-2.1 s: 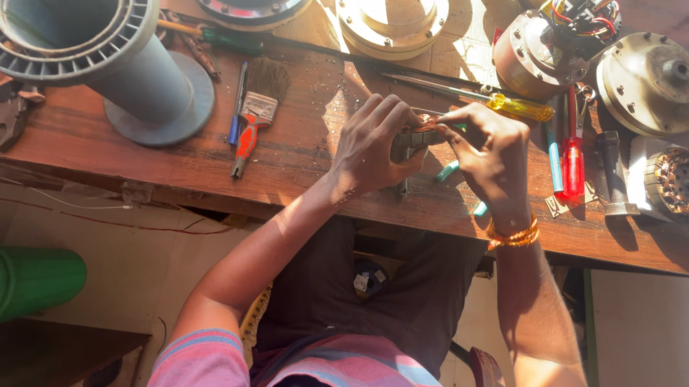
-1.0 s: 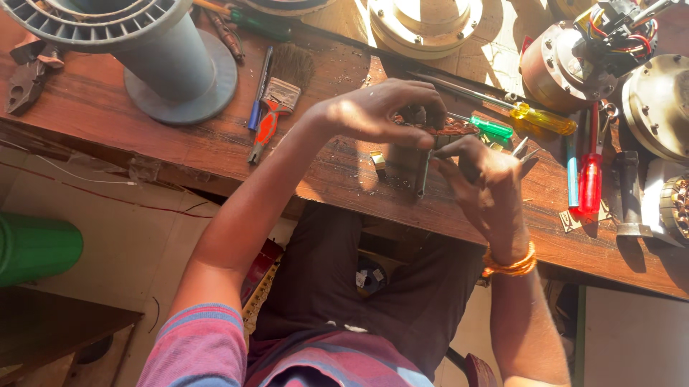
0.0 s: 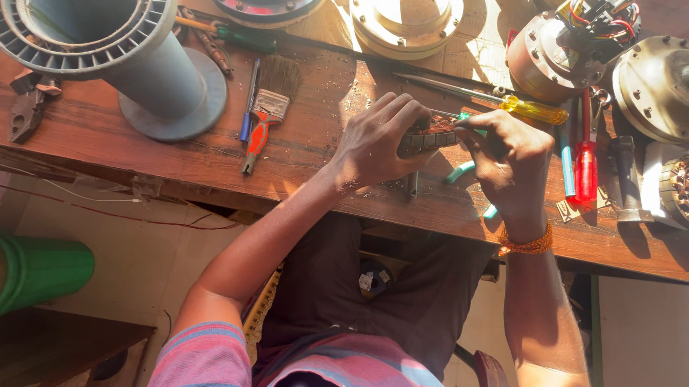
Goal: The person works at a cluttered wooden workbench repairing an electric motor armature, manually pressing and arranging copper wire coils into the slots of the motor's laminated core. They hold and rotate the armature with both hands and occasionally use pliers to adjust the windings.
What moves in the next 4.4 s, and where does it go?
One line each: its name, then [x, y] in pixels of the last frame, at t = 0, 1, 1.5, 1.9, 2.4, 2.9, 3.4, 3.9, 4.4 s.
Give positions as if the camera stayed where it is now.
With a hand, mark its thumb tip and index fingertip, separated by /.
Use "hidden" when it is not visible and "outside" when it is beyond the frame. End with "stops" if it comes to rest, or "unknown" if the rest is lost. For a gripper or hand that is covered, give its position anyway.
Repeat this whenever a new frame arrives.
left hand: [432, 153]/[425, 120] [419, 125]/[428, 121] [429, 164]/[434, 118] [437, 155]/[449, 125] [439, 153]/[446, 126] [449, 121]/[443, 99] [419, 127]/[429, 124] [430, 168]/[436, 122] [435, 154]/[436, 129]
right hand: [457, 131]/[468, 121] [429, 147]/[440, 135] [430, 166]/[434, 162] [470, 155]/[475, 147] [455, 133]/[465, 123] [445, 107]/[451, 99] [431, 145]/[437, 133] [426, 168]/[433, 165] [465, 145]/[472, 136]

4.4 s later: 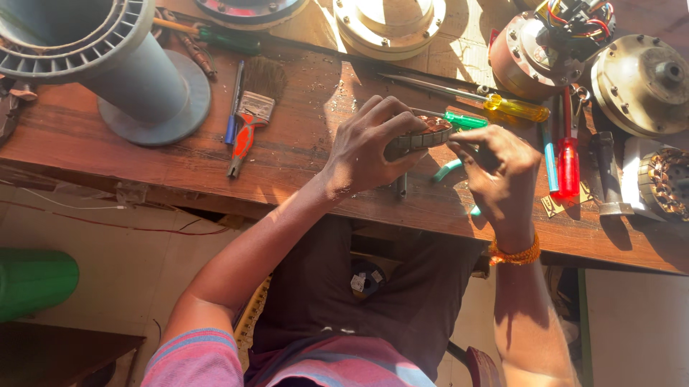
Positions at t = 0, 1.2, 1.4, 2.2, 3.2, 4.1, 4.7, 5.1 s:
left hand: [422, 153]/[423, 129] [410, 129]/[421, 124] [408, 129]/[419, 126] [424, 154]/[424, 123] [428, 124]/[423, 88] [409, 160]/[417, 120] [425, 155]/[423, 129] [427, 154]/[419, 131]
right hand: [451, 143]/[457, 134] [428, 126]/[435, 115] [421, 149]/[423, 137] [453, 160]/[458, 152] [425, 97]/[440, 89] [418, 165]/[425, 158] [458, 148]/[464, 140] [447, 138]/[451, 130]

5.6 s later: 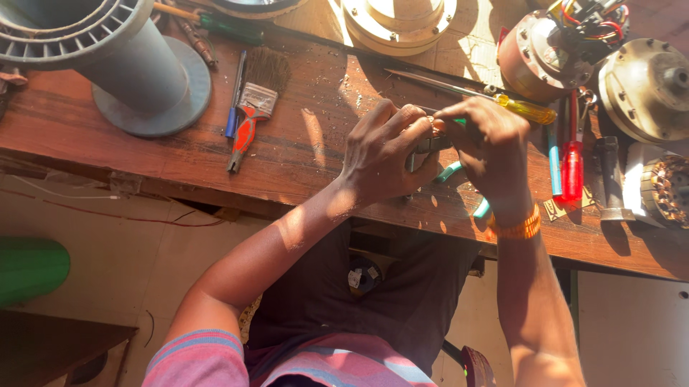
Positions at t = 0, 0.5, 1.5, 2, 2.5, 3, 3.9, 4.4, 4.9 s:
left hand: [435, 153]/[433, 127] [434, 118]/[437, 101] [436, 165]/[442, 125] [430, 157]/[422, 133] [436, 130]/[424, 98] [411, 133]/[420, 124] [428, 162]/[433, 131] [431, 160]/[431, 133] [442, 134]/[429, 111]
right hand: [439, 123]/[444, 115] [429, 91]/[444, 85] [448, 166]/[452, 164] [449, 141]/[455, 132] [433, 108]/[441, 99] [421, 150]/[429, 137] [460, 167]/[466, 162] [444, 147]/[454, 138] [434, 114]/[441, 105]

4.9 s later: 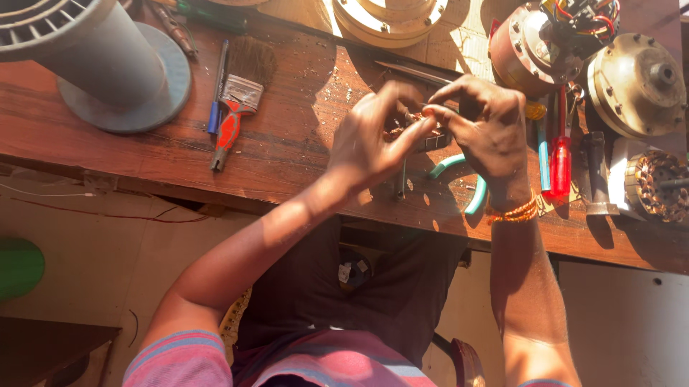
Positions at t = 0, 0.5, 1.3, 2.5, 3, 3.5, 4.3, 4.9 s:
left hand: [434, 129]/[420, 106] [406, 131]/[415, 123] [408, 158]/[431, 125] [409, 130]/[419, 124] [406, 159]/[419, 113] [426, 161]/[439, 122] [421, 158]/[423, 133] [434, 113]/[434, 98]
right hand: [425, 108]/[433, 99] [415, 147]/[427, 131] [448, 164]/[454, 156] [419, 135]/[430, 118] [420, 166]/[428, 159] [434, 169]/[433, 169] [462, 138]/[457, 127] [428, 106]/[437, 98]

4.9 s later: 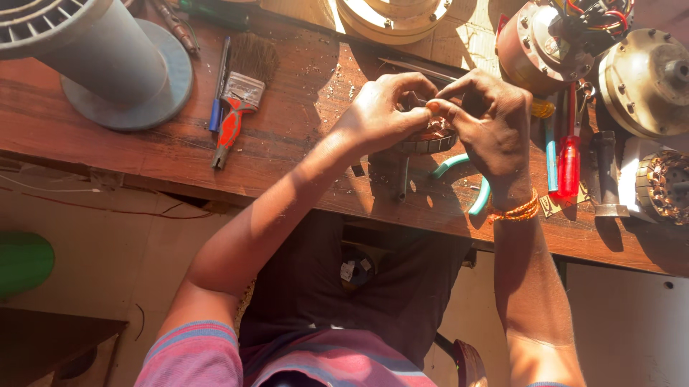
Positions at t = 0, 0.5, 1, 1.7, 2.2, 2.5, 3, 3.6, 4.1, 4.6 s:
left hand: [438, 111]/[439, 96] [409, 130]/[421, 125] [432, 170]/[439, 119] [429, 153]/[425, 127] [440, 110]/[436, 78] [409, 127]/[419, 123] [416, 162]/[424, 119] [425, 161]/[435, 123] [435, 156]/[423, 126] [429, 118]/[433, 59]
right hand: [432, 104]/[442, 96] [411, 150]/[418, 132] [423, 174]/[435, 174] [448, 128]/[456, 120] [431, 91]/[443, 82] [421, 137]/[436, 119] [422, 169]/[427, 161] [452, 157]/[455, 149] [442, 118]/[445, 106] [436, 97]/[446, 90]

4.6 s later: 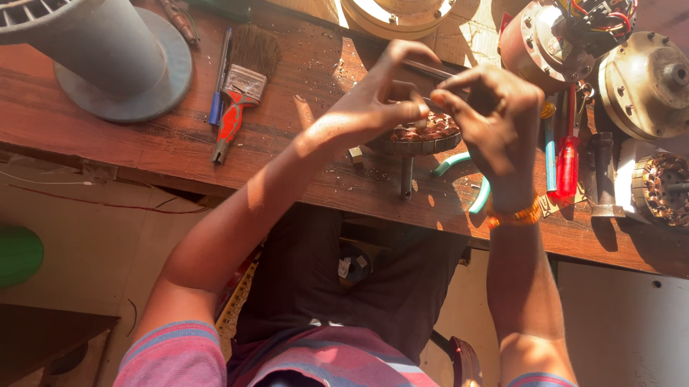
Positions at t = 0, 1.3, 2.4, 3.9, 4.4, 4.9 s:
left hand: [431, 116]/[436, 56] [427, 154]/[430, 128] [420, 131]/[429, 120] [437, 161]/[433, 128] [441, 125]/[439, 105] [398, 143]/[407, 134]
right hand: [438, 95]/[449, 88] [462, 142]/[470, 136] [429, 137]/[437, 125] [451, 138]/[463, 135] [437, 110]/[447, 105] [406, 163]/[418, 159]

